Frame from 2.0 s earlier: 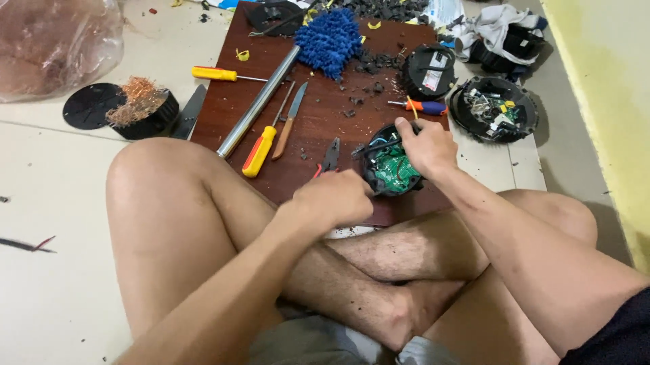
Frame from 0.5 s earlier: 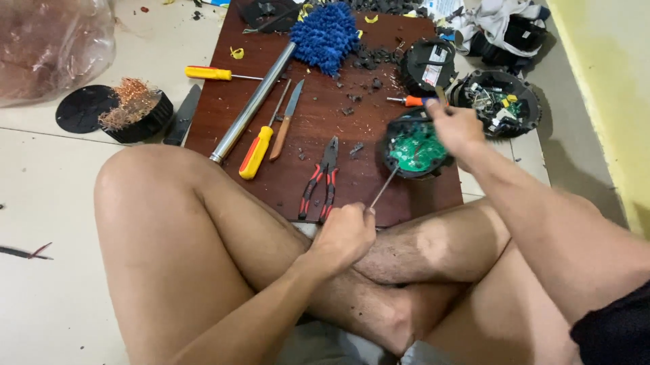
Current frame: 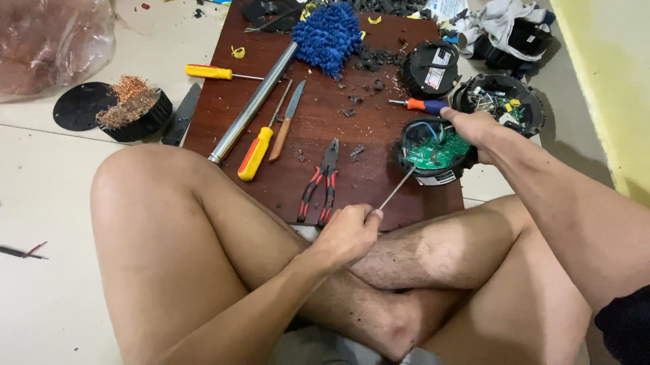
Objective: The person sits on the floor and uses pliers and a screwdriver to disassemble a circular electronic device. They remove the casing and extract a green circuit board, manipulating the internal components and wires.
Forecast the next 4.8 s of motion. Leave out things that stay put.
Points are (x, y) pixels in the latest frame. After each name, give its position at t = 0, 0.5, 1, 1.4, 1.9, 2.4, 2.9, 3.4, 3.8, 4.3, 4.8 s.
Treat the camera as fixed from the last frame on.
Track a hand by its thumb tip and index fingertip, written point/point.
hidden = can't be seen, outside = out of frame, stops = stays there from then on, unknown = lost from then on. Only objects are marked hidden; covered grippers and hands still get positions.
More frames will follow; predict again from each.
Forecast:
round black motor housing with cable: (434, 152) (441, 164) (442, 170) (441, 173) (440, 172) (440, 177) (431, 178) (431, 178) (431, 176) (429, 181) (401, 196)
green circuit board: (437, 152) (443, 161) (445, 168) (445, 170) (440, 171) (442, 173) (433, 176) (433, 177) (433, 175) (431, 173) (399, 189)
long screwdriver with dark blue handle: (380, 209) (382, 212) (392, 216) (413, 229) (394, 220) (394, 217) (393, 215) (388, 230) (395, 223) (374, 201) (378, 199)
left hand: (379, 217)/(381, 230) (381, 220)/(381, 238) (399, 215)/(391, 241) (413, 231)/(422, 248) (400, 223)/(395, 242) (403, 194)/(380, 200) (394, 208)/(385, 215) (391, 231)/(381, 242) (401, 215)/(396, 227) (393, 203)/(379, 221) (375, 209)/(357, 215)
right hand: (447, 112)/(465, 125) (443, 125)/(458, 140) (435, 135)/(447, 150) (442, 132)/(457, 146) (447, 130)/(469, 145) (449, 130)/(463, 148) (430, 136)/(448, 144) (425, 137)/(438, 148) (428, 135)/(441, 147) (439, 132)/(452, 149) (412, 163)/(442, 155)

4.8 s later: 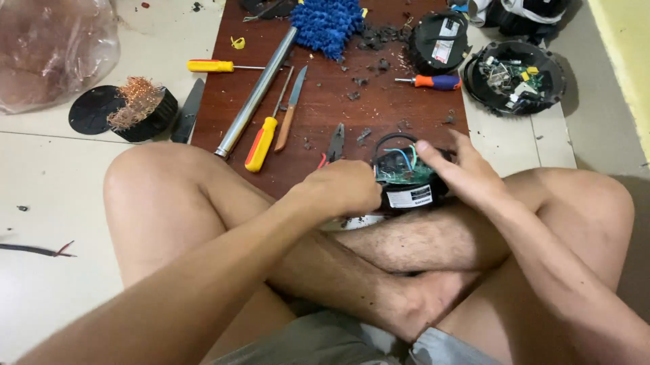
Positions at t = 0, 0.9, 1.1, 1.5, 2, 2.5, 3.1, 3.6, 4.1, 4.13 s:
round black motor housing with cable: (408, 177) (429, 137) (434, 130) (411, 134) (416, 153) (410, 161) (423, 151) (426, 148) (420, 143) (420, 144)
green circuit board: (405, 170) (430, 141) (436, 135) (412, 139) (416, 153) (410, 162) (423, 156) (426, 153) (418, 148) (418, 148)
long screwdriver with dark blue handle: (384, 181) (391, 176) (398, 167) (364, 177) (395, 208) (403, 217) (372, 202) (373, 197) stops
left hand: (380, 192)/(364, 199) (392, 181)/(379, 184) (401, 172)/(385, 184) (365, 182)/(355, 183) (403, 208)/(391, 216) (420, 236)/(400, 195) (364, 221)/(387, 180) (365, 217)/(384, 179) (380, 197)/(387, 180) (381, 198)/(387, 180)
right hand: (417, 141)/(450, 132) (468, 117)/(457, 127) (482, 121)/(466, 125) (394, 169)/(455, 108) (419, 138)/(454, 132) (412, 163)/(444, 134) (441, 156)/(460, 138) (447, 165)/(458, 140) (442, 137)/(452, 132) (442, 138)/(452, 132)

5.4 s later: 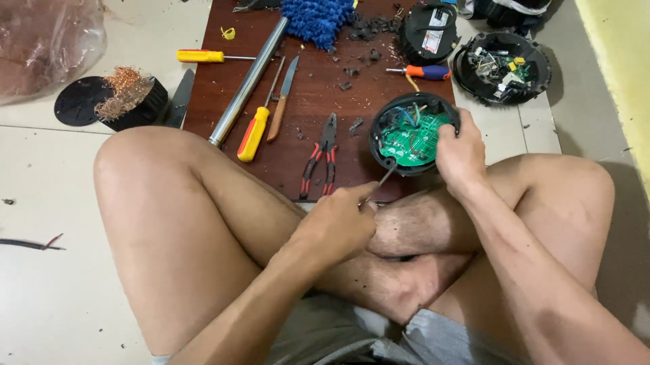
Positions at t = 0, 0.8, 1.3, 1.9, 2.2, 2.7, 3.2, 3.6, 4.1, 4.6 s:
round black motor housing with cable: (413, 135) (420, 132) (423, 127) (424, 127) (432, 127) (444, 123) (431, 118) (434, 127) (403, 154) (385, 160)
green circuit board: (413, 139) (417, 136) (423, 130) (423, 126) (429, 118) (445, 112) (435, 94) (437, 106) hidden hidden
long screwdriver with dark blue handle: (368, 198) (382, 182) (393, 171) (384, 168) (398, 169) (418, 171) (407, 143) (339, 130) (339, 137) (339, 137)
left hand: (367, 203)/(379, 190) (376, 179)/(379, 182) (391, 185)/(399, 184) (367, 194)/(383, 171) (390, 193)/(395, 170) (413, 200)/(408, 169) (406, 159)/(403, 147) (342, 159)/(326, 139) (404, 130)/(414, 119) (381, 126)/(374, 127)
right hand: (448, 128)/(446, 110) (438, 130)/(435, 114) (446, 123)/(452, 111) (437, 86)/(438, 96) (451, 85)/(453, 97) (477, 85)/(457, 99) (469, 81)/(470, 100) (466, 116)/(463, 121) (427, 109)/(426, 117) (407, 113)/(407, 118)

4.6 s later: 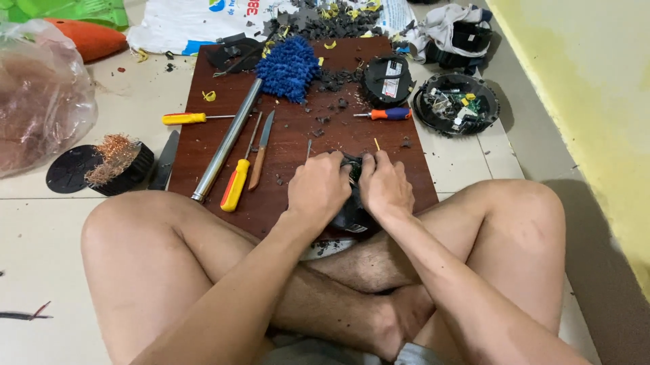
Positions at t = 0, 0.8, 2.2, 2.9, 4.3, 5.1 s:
round black motor housing with cable: (354, 200) (360, 205) (368, 194) (369, 190) (383, 174) (375, 175)
green circuit board: hidden (329, 192) (344, 194) (347, 192) (385, 176) (376, 185)
left hand: (345, 170)/(341, 171) (327, 166)/(324, 167) (348, 180)/(342, 178) (347, 183)/(338, 182) (376, 190)/(381, 189) (362, 200)/(359, 202)
right hand: (367, 157)/(370, 160) (357, 159)/(358, 167) (370, 178)/(369, 167) (372, 168)/(365, 157) (412, 162)/(401, 136) (403, 159)/(394, 140)

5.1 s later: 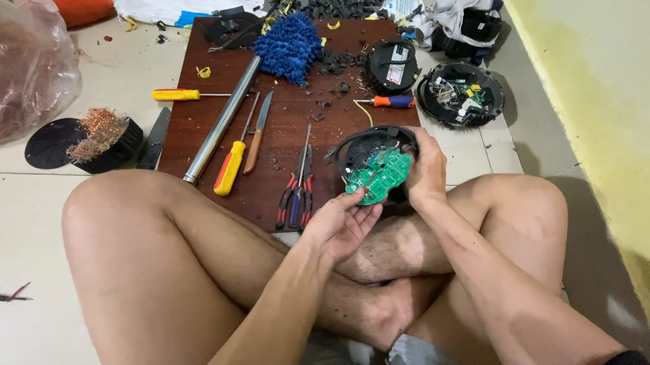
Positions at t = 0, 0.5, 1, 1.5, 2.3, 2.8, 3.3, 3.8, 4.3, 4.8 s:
round black motor housing with cable: (378, 164) (369, 172) (363, 164) (353, 166) (381, 165) (385, 160) (381, 169) (381, 164) stops
green circuit board: (379, 174) (350, 166) (338, 153) (330, 167) (378, 174) (383, 166) (372, 177) (378, 170) stops
left hand: (364, 189)/(361, 191) (337, 189)/(342, 186) (317, 173)/(324, 167) (301, 180)/(323, 199) (379, 208)/(375, 191) (349, 164)/(360, 155) (347, 167)/(348, 167) (351, 191)/(356, 188) (346, 195)/(351, 193) (311, 203)/(287, 186)
right hand: (408, 148)/(400, 128) (400, 156)/(385, 131) (393, 146)/(376, 131) (375, 149)/(362, 128) (393, 150)/(394, 134) (397, 144)/(399, 133) (393, 148)/(393, 136) (396, 147)/(397, 134) stops

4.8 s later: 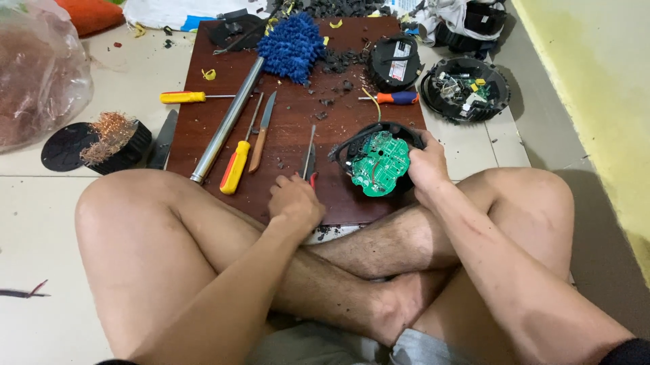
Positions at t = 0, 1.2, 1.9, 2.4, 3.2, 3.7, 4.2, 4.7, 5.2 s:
round black motor housing with cable: (382, 158) (380, 155) (391, 165) (397, 171) stops
green circuit board: (379, 163) (371, 165) (391, 167) (390, 171) (387, 176) (388, 174) (387, 176) stops
long screwdriver with dark blue handle: (306, 172) (299, 194) stops
red and black pliers: (307, 182) (271, 113) (377, 187) (374, 173) (380, 176) (371, 178) (368, 172) (365, 177) (376, 171)
left hand: (316, 201)/(292, 184) (263, 142)/(250, 115) (366, 189)/(365, 188) (354, 195)/(340, 204) (348, 186)/(337, 180) (341, 189)/(330, 182) (345, 180)/(328, 169) (339, 192)/(327, 185) (356, 196)/(339, 188)
right hand: (401, 142)/(402, 129) (375, 156)/(384, 153) (406, 159)/(411, 168) (415, 156)/(409, 172) (412, 162)/(410, 178) (412, 165)/(408, 179) (408, 167)/(410, 179) (406, 174)/(411, 185) (406, 173)/(411, 182)

